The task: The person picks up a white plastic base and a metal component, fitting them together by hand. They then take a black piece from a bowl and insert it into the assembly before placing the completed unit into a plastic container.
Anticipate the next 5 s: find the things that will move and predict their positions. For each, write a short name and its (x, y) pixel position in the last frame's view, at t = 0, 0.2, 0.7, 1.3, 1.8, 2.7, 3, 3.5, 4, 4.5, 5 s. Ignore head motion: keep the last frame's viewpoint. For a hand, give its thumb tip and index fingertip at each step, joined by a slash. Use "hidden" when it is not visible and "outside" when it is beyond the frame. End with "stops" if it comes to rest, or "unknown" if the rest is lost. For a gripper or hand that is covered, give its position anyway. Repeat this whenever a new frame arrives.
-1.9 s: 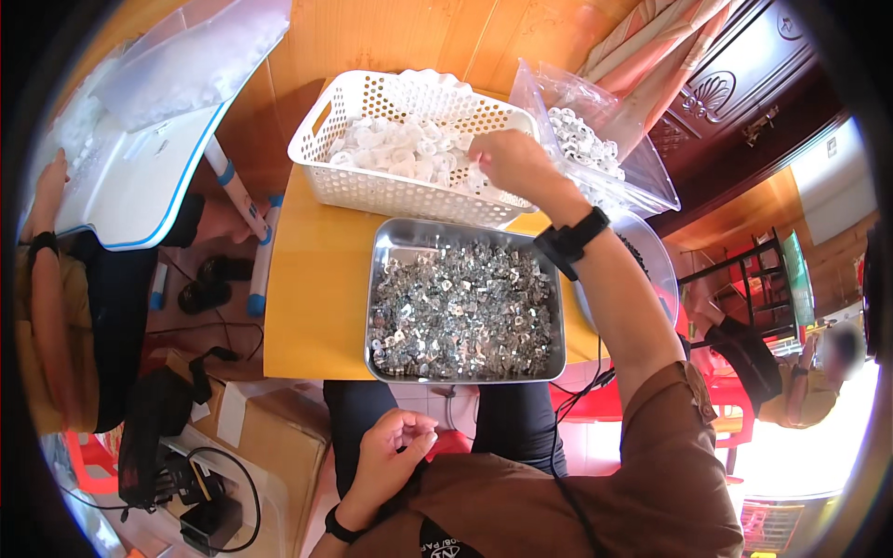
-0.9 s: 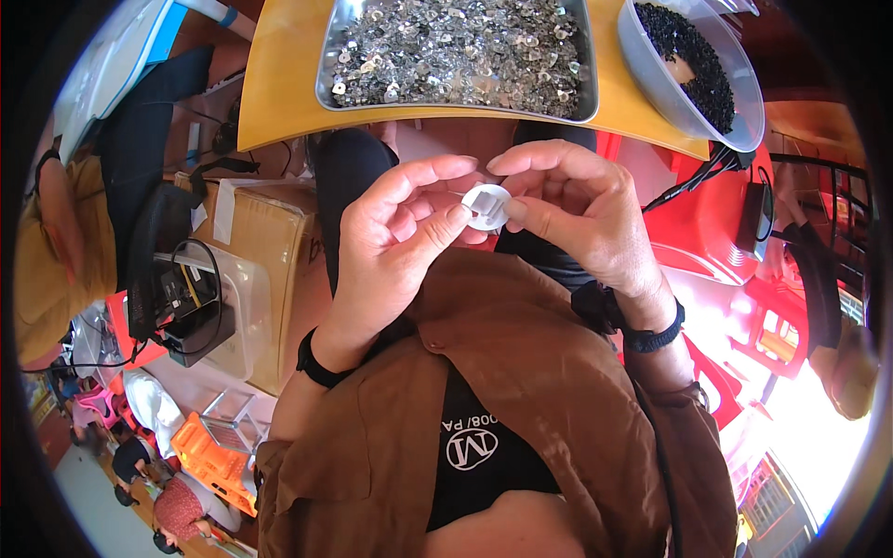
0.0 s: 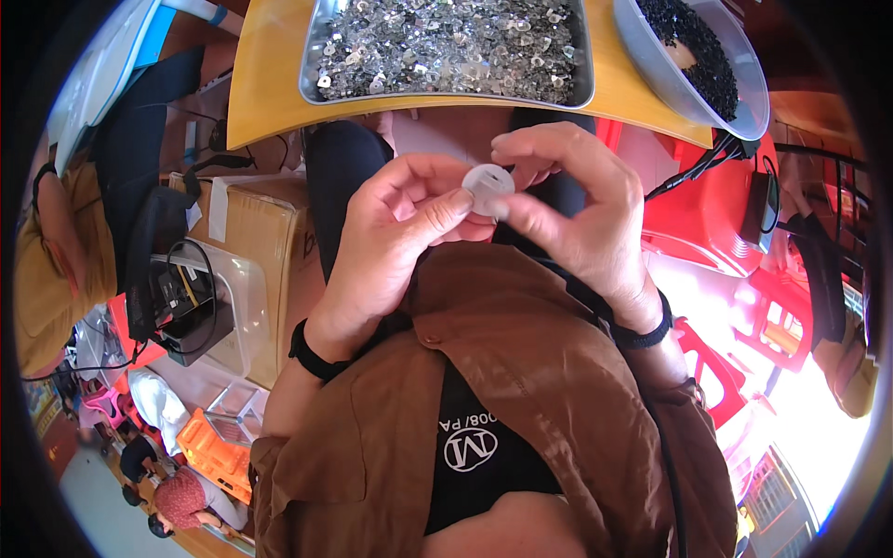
round white plastic base: (488, 188) (486, 187) (468, 192) (427, 173) (432, 174) (447, 176) (444, 172) (438, 166) (467, 180) (477, 189) (477, 188)
small silver metal clip: hidden hidden hidden hidden hidden hidden (509, 45) (495, 93) (465, 193) (475, 196) (475, 192)
left hand: (467, 195)/(475, 173) (459, 188)/(465, 163) (448, 197)/(465, 172) (407, 182)/(421, 158) (413, 183)/(426, 159) (429, 183)/(442, 161) unknown
right hand: (500, 195)/(509, 154) (491, 209)/(498, 153) (500, 206)/(480, 149) (525, 40)/(513, 32) (511, 41)/(505, 33) (527, 44)/(523, 30) (526, 48)/(516, 34) (507, 102)/(501, 88) (488, 191)/(474, 176) (497, 198)/(489, 179) (497, 196)/(492, 180)

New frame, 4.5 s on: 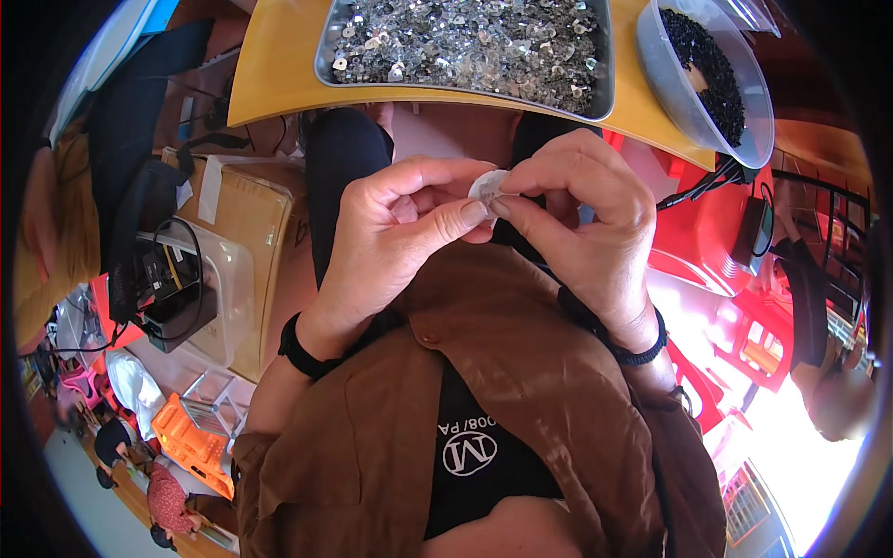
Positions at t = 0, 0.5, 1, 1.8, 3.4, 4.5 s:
left hand: (477, 206)/(486, 166) (480, 205)/(490, 168) (475, 196)/(491, 166) (482, 205)/(495, 170) (481, 195)/(486, 169) (475, 195)/(489, 148)
right hand: (510, 202)/(507, 182) (511, 200)/(511, 184) (514, 195)/(515, 175) (516, 202)/(514, 187) (499, 188)/(513, 178) (511, 185)/(516, 161)

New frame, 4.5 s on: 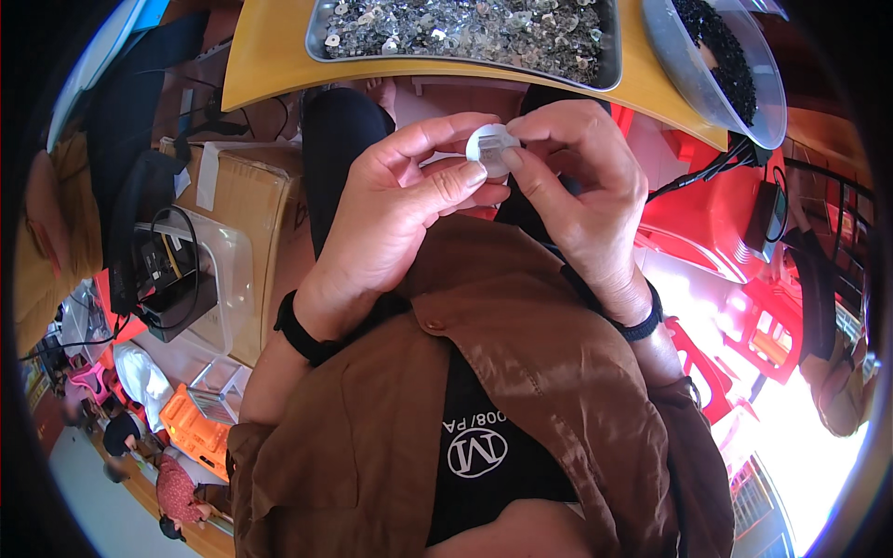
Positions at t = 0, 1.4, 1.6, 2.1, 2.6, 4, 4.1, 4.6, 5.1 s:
round white plastic base: (493, 149) (460, 177) (451, 176) (460, 174) (468, 182) (498, 191) (499, 191) (498, 190) (496, 183)
small black plastic piece: hidden hidden hidden hidden (708, 47) (514, 162) (515, 166) (505, 172) (508, 180)
left hand: (475, 166)/(490, 118) (454, 165)/(459, 152) (446, 164)/(452, 155) (456, 165)/(457, 150) (471, 175)/(477, 155) (503, 175)/(508, 163) (503, 175)/(508, 167) (502, 180)/(502, 165) (494, 181)/(492, 168)
right hand: (515, 157)/(519, 130) (738, 80)/(733, 75) (706, 68)/(702, 63) (701, 72)/(695, 66) (717, 57)/(719, 47) (541, 160)/(539, 138) (531, 169)/(531, 150) (529, 180)/(531, 162) (528, 186)/(530, 173)

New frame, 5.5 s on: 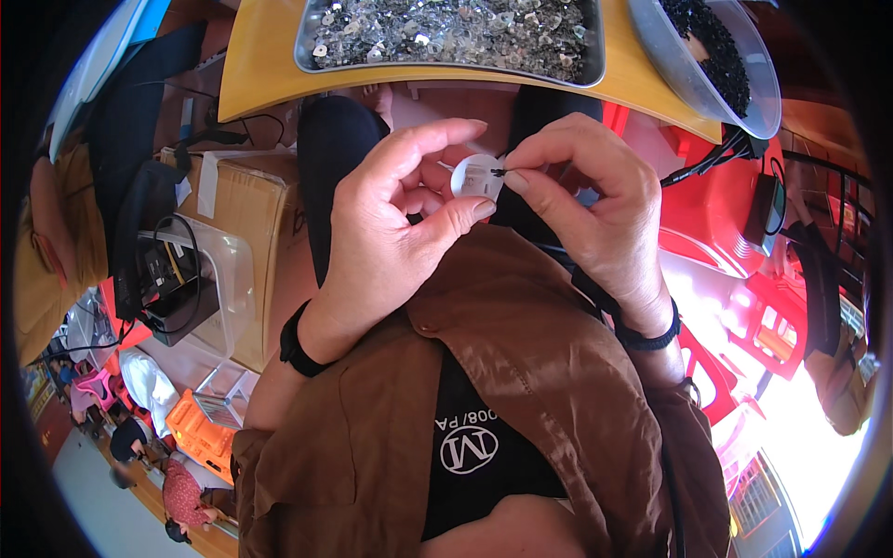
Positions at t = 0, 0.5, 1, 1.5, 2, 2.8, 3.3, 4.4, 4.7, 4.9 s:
round white plastic base: (477, 180) (485, 182) (491, 183) (494, 170) (493, 164) (491, 178) (490, 167) (500, 172) (500, 168) (507, 171)
left hand: (489, 200)/(475, 132) (495, 211)/(484, 154) (499, 208)/(489, 150) (497, 192)/(492, 148) (480, 173)/(483, 148) (472, 187)/(470, 171) (473, 179)/(467, 158) (476, 190)/(487, 150) (483, 188)/(479, 164) (489, 191)/(486, 171)
right hand: (520, 179)/(520, 162) (513, 176)/(515, 166) (514, 175)/(520, 168) (514, 169)/(523, 152) (500, 171)/(510, 143) (501, 189)/(515, 171) (497, 178)/(512, 159) (504, 179)/(521, 152) (507, 178)/(526, 153) (517, 182)/(534, 167)

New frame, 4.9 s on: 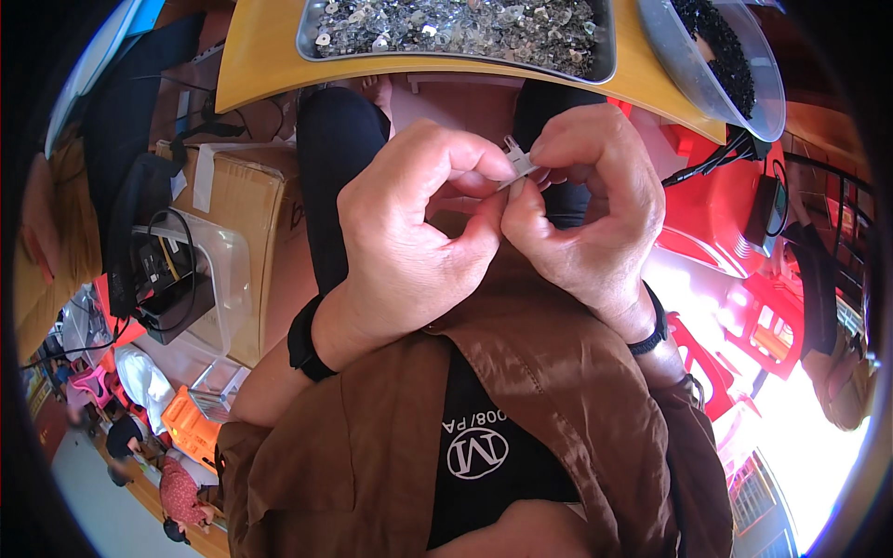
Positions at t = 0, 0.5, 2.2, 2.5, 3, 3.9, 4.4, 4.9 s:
round white plastic base: (519, 166) (498, 156) (523, 110) hidden hidden hidden hidden hidden
left hand: (499, 186)/(499, 165) (489, 177)/(485, 137) (427, 163)/(422, 145) (436, 181)/(431, 164) (427, 178)/(426, 163) (420, 172)/(416, 162) (435, 139)/(449, 109) (451, 148)/(473, 118)
right hand: (528, 177)/(547, 162) (517, 175)/(533, 147) (559, 97)/(564, 83) unknown

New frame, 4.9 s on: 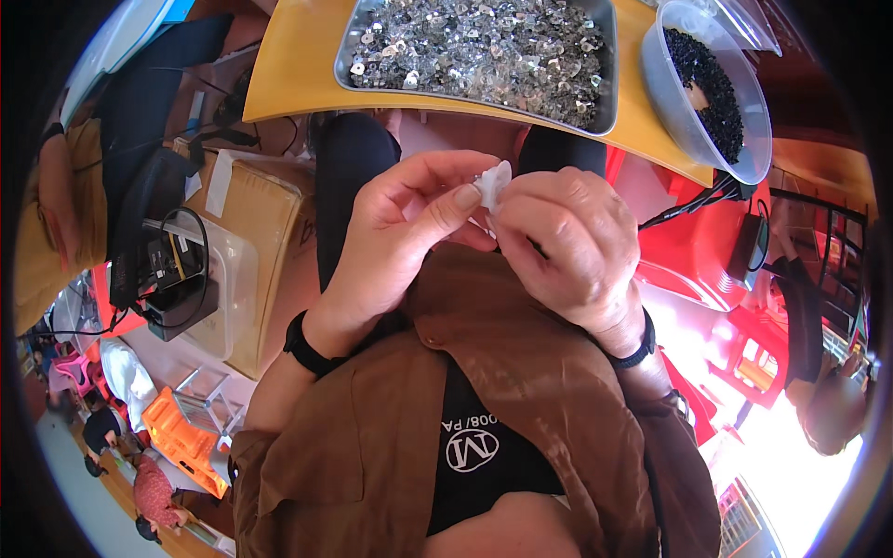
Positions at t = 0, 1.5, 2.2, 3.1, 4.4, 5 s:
round white plastic base: (493, 186) (503, 212) (461, 183) (459, 166) (483, 184) (490, 188)
small silver metal clip: hidden hidden hidden (500, 134) (492, 173) (485, 194)
left hand: (472, 189)/(490, 162) (476, 207)/(502, 192) (429, 179)/(465, 170) (435, 161)/(459, 138) (470, 187)/(480, 157) (472, 194)/(484, 161)
right hand: (509, 221)/(513, 209) (506, 250)/(512, 174) (551, 66)/(548, 57) (531, 145)/(531, 131) (503, 187)/(507, 171) (513, 205)/(503, 186)

